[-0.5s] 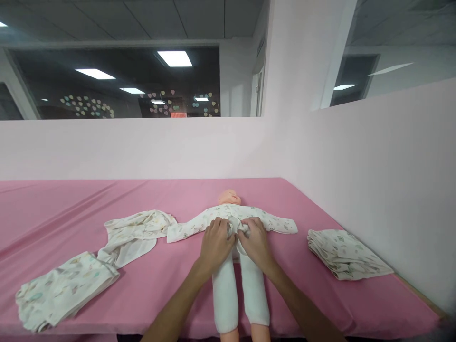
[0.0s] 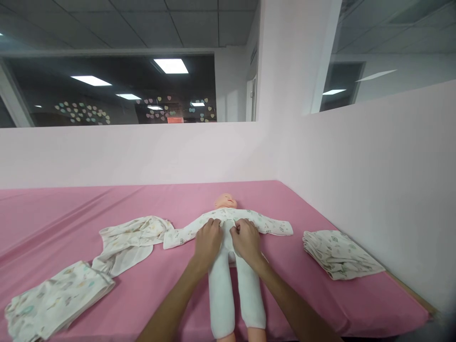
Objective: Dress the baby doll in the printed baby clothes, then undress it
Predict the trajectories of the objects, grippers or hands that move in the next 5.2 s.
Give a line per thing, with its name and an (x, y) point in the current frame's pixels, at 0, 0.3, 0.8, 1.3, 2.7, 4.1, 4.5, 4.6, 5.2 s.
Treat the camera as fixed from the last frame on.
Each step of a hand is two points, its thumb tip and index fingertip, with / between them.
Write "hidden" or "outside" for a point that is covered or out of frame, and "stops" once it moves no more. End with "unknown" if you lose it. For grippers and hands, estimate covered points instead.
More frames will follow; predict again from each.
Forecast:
baby doll: (230, 249) (230, 249) (230, 249) (230, 249) (230, 249) (230, 249) (233, 245) (233, 239) (236, 239)
printed baby shirt: (228, 222) (229, 222) (228, 224) (229, 224) (229, 226) (231, 232) (232, 228) (232, 224) (241, 221)
left hand: (217, 227)/(220, 227) (218, 226)/(221, 225) (223, 228)/(227, 229) (226, 229)/(226, 236) (226, 228)/(226, 238) (199, 255)/(206, 250) (219, 241)/(224, 229) (220, 236)/(224, 224) (208, 226)/(210, 225)
right hand: (237, 227)/(235, 230) (241, 239)/(238, 235) (236, 229)/(233, 228) (234, 228)/(231, 227) (232, 236)/(227, 227) (267, 236)/(263, 246) (247, 226)/(245, 224) (246, 224)/(244, 219) (302, 253)/(295, 245)

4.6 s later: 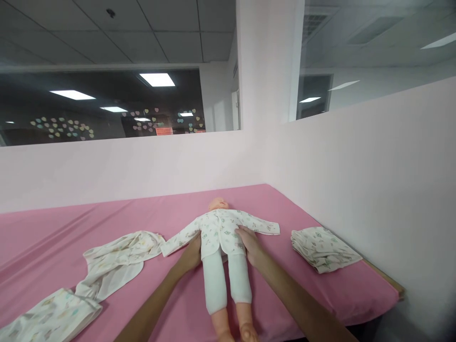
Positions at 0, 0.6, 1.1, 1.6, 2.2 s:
printed baby pants: (323, 249) (323, 249) (272, 246) (256, 265) (242, 315)
left hand: (211, 244)/(215, 232) (200, 235)/(202, 234) (257, 248)/(253, 232) (218, 213)/(212, 206) (253, 245)/(255, 241)
right hand: (236, 229)/(234, 225) (290, 252)/(283, 244) (283, 224)/(277, 220) (288, 227)/(279, 226) (255, 265)/(258, 273)

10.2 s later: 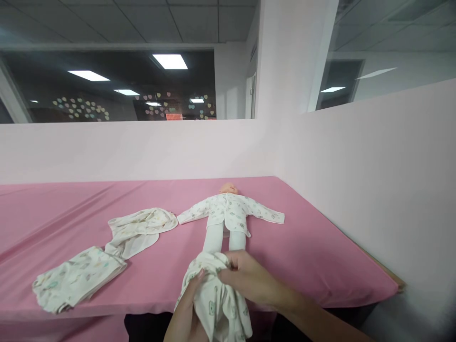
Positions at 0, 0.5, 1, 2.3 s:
printed baby pants: (217, 296) (223, 262) (221, 258) (233, 233)
left hand: (211, 268)/(217, 257) (218, 276)/(214, 266) unknown
right hand: (222, 280)/(224, 280) (223, 226)/(222, 225) (227, 237)/(230, 226) (275, 214)/(281, 216)

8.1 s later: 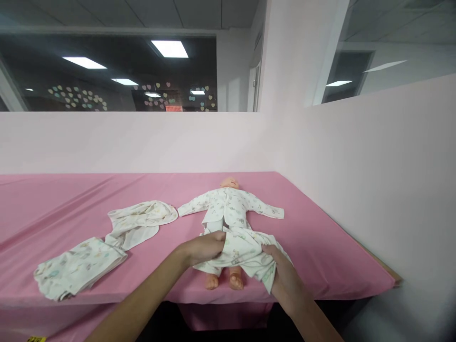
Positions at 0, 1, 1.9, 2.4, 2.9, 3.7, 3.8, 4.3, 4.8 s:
printed baby pants: (242, 250) (228, 281) (242, 279) (246, 273) (232, 261) (235, 259) (233, 255) (233, 255) (236, 253)
right hand: (262, 242)/(253, 237) (234, 260)/(238, 280) (267, 274)/(262, 269) (254, 263)/(253, 257) (252, 250)/(241, 251) (250, 269)/(242, 272) (249, 268)/(242, 266) (252, 265)/(248, 257) (263, 242)/(257, 237)

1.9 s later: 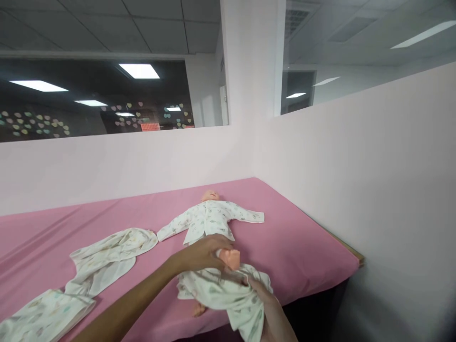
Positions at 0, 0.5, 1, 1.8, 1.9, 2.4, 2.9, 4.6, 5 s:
printed baby shirt: (209, 219) (209, 219) (209, 219) (209, 219) (209, 219) (209, 219) (209, 219) (209, 210) (210, 208)
printed baby pants: (228, 294) (231, 287) (217, 278) (219, 274) (217, 271) (218, 270) (220, 268) (215, 263) (215, 263)
left hand: (229, 268)/(233, 258) (227, 275)/(231, 275) (225, 302)/(235, 273) (220, 264)/(219, 273) (217, 259)/(218, 270) (220, 269)/(225, 271) (218, 278)/(224, 258) (193, 220)/(191, 214) (190, 227)/(191, 217)
right hand: (246, 282)/(243, 279) (234, 274)/(235, 268) (231, 261)/(223, 264) (230, 282)/(224, 286) (230, 281)/(224, 280) (233, 276)/(230, 269) (241, 250)/(236, 246) (230, 227)/(222, 223) (229, 221)/(222, 215)

